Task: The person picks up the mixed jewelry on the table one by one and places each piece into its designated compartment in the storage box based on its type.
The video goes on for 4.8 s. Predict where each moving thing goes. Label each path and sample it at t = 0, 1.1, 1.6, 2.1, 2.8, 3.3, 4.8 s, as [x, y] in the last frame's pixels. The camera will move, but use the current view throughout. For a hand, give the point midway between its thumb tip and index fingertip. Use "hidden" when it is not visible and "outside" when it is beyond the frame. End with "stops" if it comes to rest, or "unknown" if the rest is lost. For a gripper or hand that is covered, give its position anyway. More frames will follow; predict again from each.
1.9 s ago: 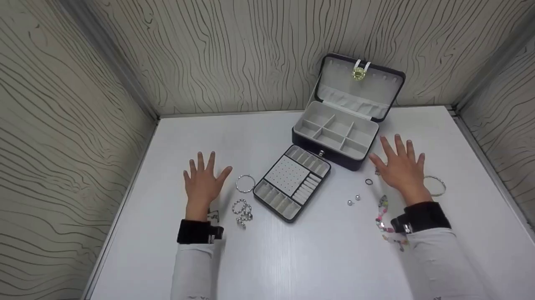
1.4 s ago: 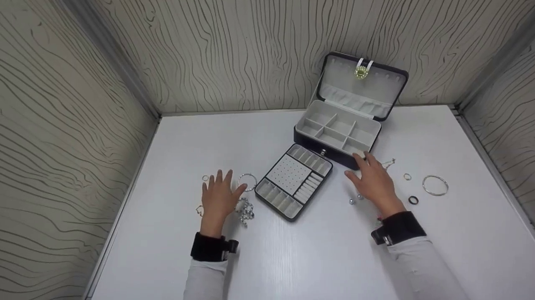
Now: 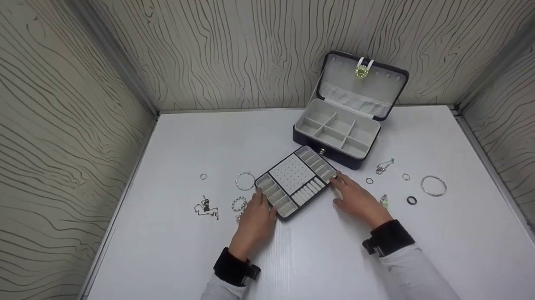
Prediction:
pearl stud earring: [350, 201] [350, 201] [350, 201] hidden hidden hidden [318, 184]
left hand: [276, 208] [271, 191] [271, 194] stops
right hand: [339, 195] [334, 226] [337, 228] [349, 210] [356, 208] [354, 208] [323, 191]

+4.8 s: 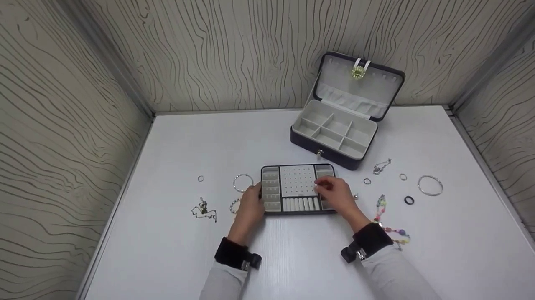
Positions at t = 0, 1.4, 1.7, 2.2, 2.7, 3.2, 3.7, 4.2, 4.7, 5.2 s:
pearl stud earring: [356, 197] [356, 197] [356, 197] [356, 197] [356, 196] [355, 197] [350, 190] [333, 182] [310, 183] [308, 184]
right hand: [321, 192] [326, 195] [346, 195] [360, 201] [359, 203] [359, 203] [357, 196] [338, 189] [315, 190] [314, 191]

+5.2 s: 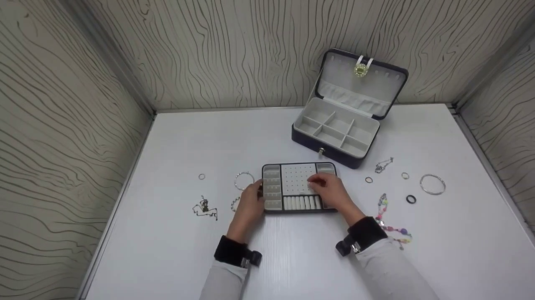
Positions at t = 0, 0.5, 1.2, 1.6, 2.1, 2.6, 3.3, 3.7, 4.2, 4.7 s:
thick black ring: [410, 199] [410, 199] [410, 199] [410, 199] [410, 199] [410, 199] [409, 196] [408, 195] [372, 185] [337, 192]
right hand: [315, 190] [314, 193] [313, 193] [317, 188] [370, 187] [410, 200] [412, 205] [409, 204] [376, 192] [341, 199]

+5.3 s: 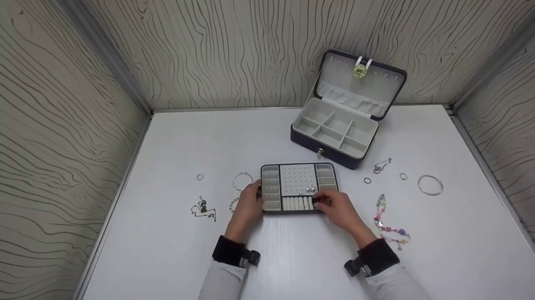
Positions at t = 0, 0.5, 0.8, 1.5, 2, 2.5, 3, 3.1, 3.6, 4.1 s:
thin gold ring: [403, 176] [403, 176] [403, 176] [403, 176] [403, 176] [403, 176] [402, 183] [402, 184] [402, 191] [399, 190]
right hand: [320, 209] [319, 210] [319, 209] [319, 211] [333, 206] [390, 189] [404, 186] [402, 189] [402, 202] [406, 200]

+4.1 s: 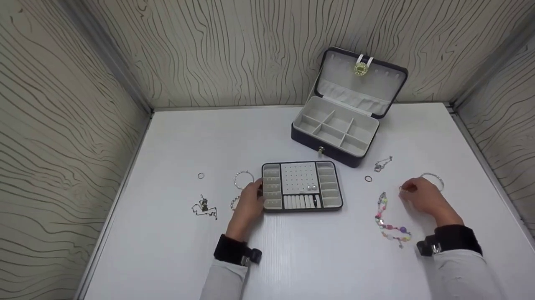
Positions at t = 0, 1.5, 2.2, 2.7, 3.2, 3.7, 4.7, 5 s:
thin gold ring: [400, 188] [368, 179] [323, 186] [312, 196] [311, 198] stops
right hand: [407, 198] [375, 185] [329, 193] [318, 203] stops

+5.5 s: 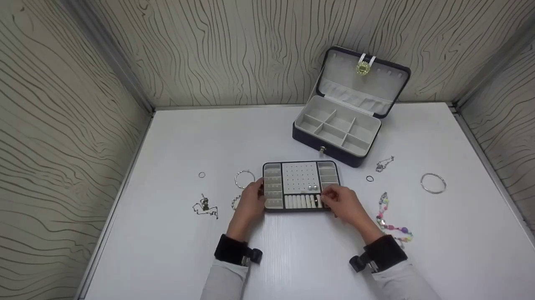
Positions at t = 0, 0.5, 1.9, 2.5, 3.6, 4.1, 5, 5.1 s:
thin dark ring: [369, 178] [369, 178] [369, 174] [350, 176] [315, 190] [307, 197] stops
right hand: [328, 204] [374, 185] [374, 183] [358, 176] [322, 199] [314, 205] stops

